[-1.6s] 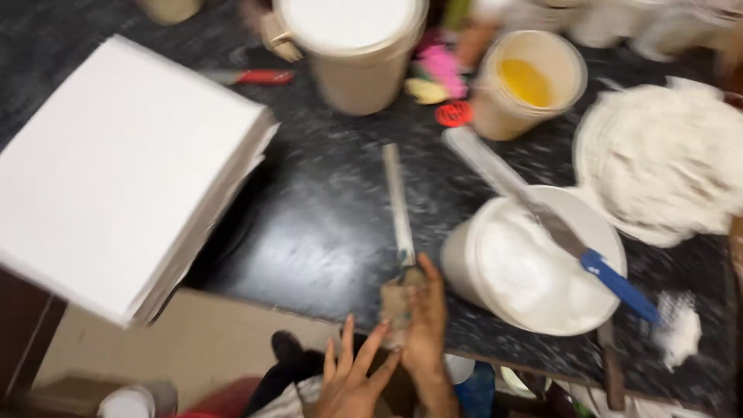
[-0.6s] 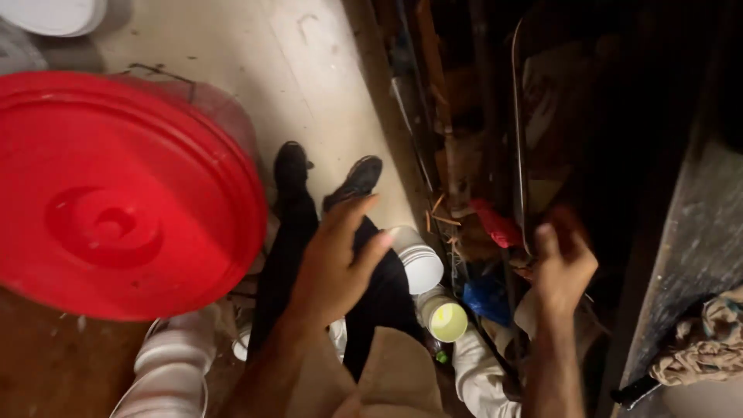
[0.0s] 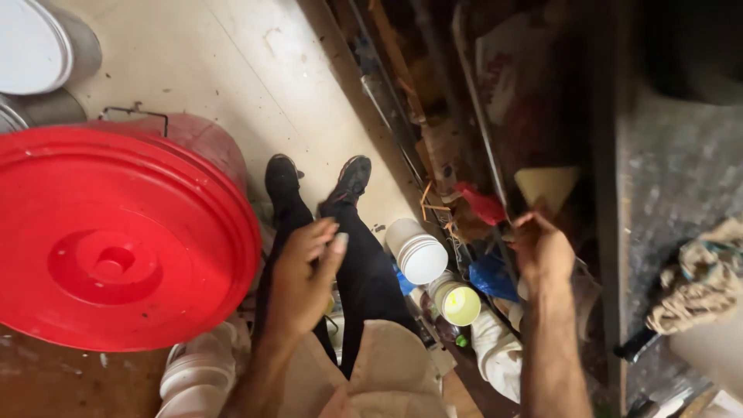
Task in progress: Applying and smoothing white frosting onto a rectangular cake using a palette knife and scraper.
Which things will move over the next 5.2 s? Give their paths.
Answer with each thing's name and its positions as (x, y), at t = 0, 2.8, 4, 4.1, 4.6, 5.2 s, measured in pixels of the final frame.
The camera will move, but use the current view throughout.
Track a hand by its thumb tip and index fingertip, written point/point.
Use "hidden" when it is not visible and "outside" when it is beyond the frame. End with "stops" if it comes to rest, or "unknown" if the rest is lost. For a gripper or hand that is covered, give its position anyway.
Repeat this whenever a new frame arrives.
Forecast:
triangular plastic scraper: (546, 188) (620, 280) outside outside outside outside
beige cloth with teal trim: (699, 282) outside outside stops
left hand: (342, 244)/(333, 222) outside outside outside (693, 4)/outside (701, 12)/outside
right hand: (542, 205)/(541, 198) (597, 283)/(594, 268) outside outside outside outside

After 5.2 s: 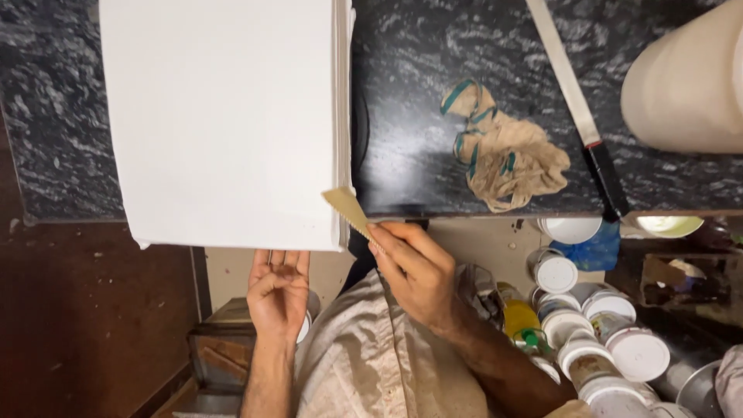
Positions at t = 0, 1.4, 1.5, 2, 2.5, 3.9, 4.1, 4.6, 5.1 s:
white frosted rectangular cake: (226, 110) (247, 125) (246, 123) (252, 126) (231, 118) hidden (289, 148) (246, 159) (252, 146)
triangular plastic scraper: (347, 209) (551, 97) (483, 79) (406, 47) (372, 154) (655, 132) (626, 117) outside (511, 97)
left hand: (288, 277)/(274, 223) (270, 272)/(268, 242) (270, 271)/(268, 236) (296, 272)/(290, 225) (303, 271)/(290, 220) unknown
right hand: (374, 245)/(374, 223) (564, 142)/(558, 130) (505, 124)/(502, 111) (422, 94)/(424, 73) (396, 195)/(399, 172) (679, 170)/(692, 156) (656, 165)/(650, 146) outside (529, 142)/(531, 127)

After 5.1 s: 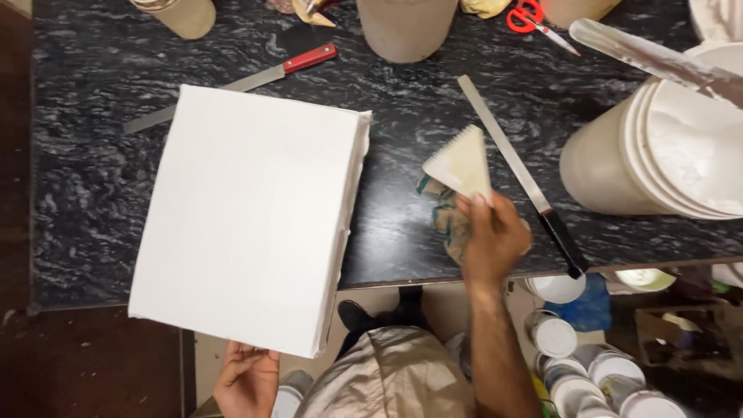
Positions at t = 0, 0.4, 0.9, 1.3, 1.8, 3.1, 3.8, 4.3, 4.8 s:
white frosted rectangular cake: (252, 217) (251, 216) (240, 217) (233, 212) (234, 222) (235, 211) (230, 209) (224, 228) (229, 214)
triangular plastic scraper: (462, 164) (373, 118) (339, 177) (502, 210) (597, 185) (336, 223) (366, 345) (640, 195) (717, 210)
left hand: (247, 359)/(248, 316) (243, 363)/(242, 321) (244, 369)/(242, 324) (282, 342)/(275, 303) (265, 351)/(252, 318) (253, 362)/(244, 314) (267, 356)/(251, 309) (294, 344)/(299, 333) (274, 397)/(281, 358)
right hand: (482, 198)/(483, 186) (390, 149)/(393, 136) (360, 214)/(360, 201) (537, 249)/(539, 237) (624, 212)/(626, 202) (358, 253)/(359, 235) (409, 360)/(400, 344) (649, 234)/(652, 224) (719, 254)/(719, 233)

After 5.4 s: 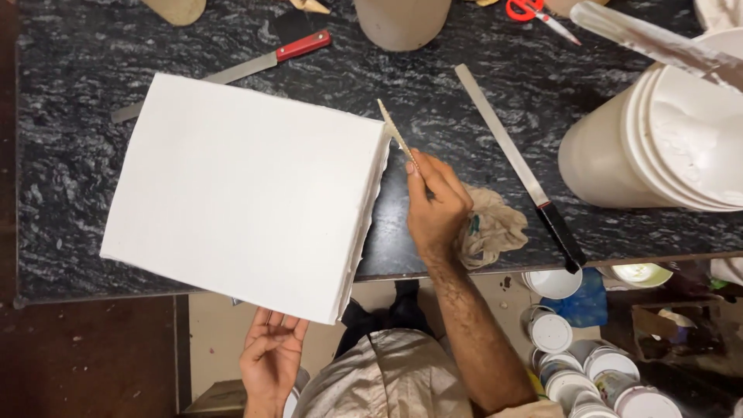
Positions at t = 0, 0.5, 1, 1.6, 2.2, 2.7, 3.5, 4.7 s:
white frosted rectangular cake: (247, 195) (240, 198) (229, 195) (230, 194) (259, 195) (248, 193) hidden (264, 198)
triangular plastic scraper: (395, 130) (358, 207) (336, 357) (653, 222) (538, 198) (389, 134) outside (702, 237)
left hand: (279, 335)/(278, 288) (282, 342)/(279, 291) (288, 339)/(282, 288) (307, 335)/(294, 282) (254, 334)/(262, 303) (231, 349)/(243, 311) unknown
right hand: (412, 165)/(415, 149) (380, 245)/(383, 227) (382, 375)/(380, 358) (662, 254)/(662, 242) (554, 230)/(554, 218) (410, 171)/(414, 157) outside (666, 253)/(672, 254)

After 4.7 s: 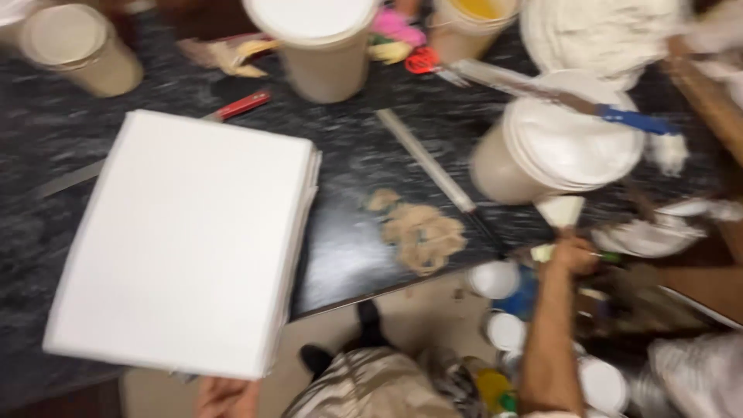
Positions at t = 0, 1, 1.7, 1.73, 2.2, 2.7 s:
white frosted rectangular cake: (186, 244) (189, 239) (171, 244) (171, 244) (168, 252) (166, 259)
triangular plastic scraper: (561, 211) (538, 216) stops
left hand: (235, 417)/(236, 370) (188, 415)/(196, 368) outside/(182, 371) outside/(182, 372) unknown
right hand: (547, 232)/(551, 232) (309, 175)/(285, 175) (258, 345)/(246, 344) (254, 356)/(243, 353) (459, 276)/(472, 241) (569, 197)/(605, 202)

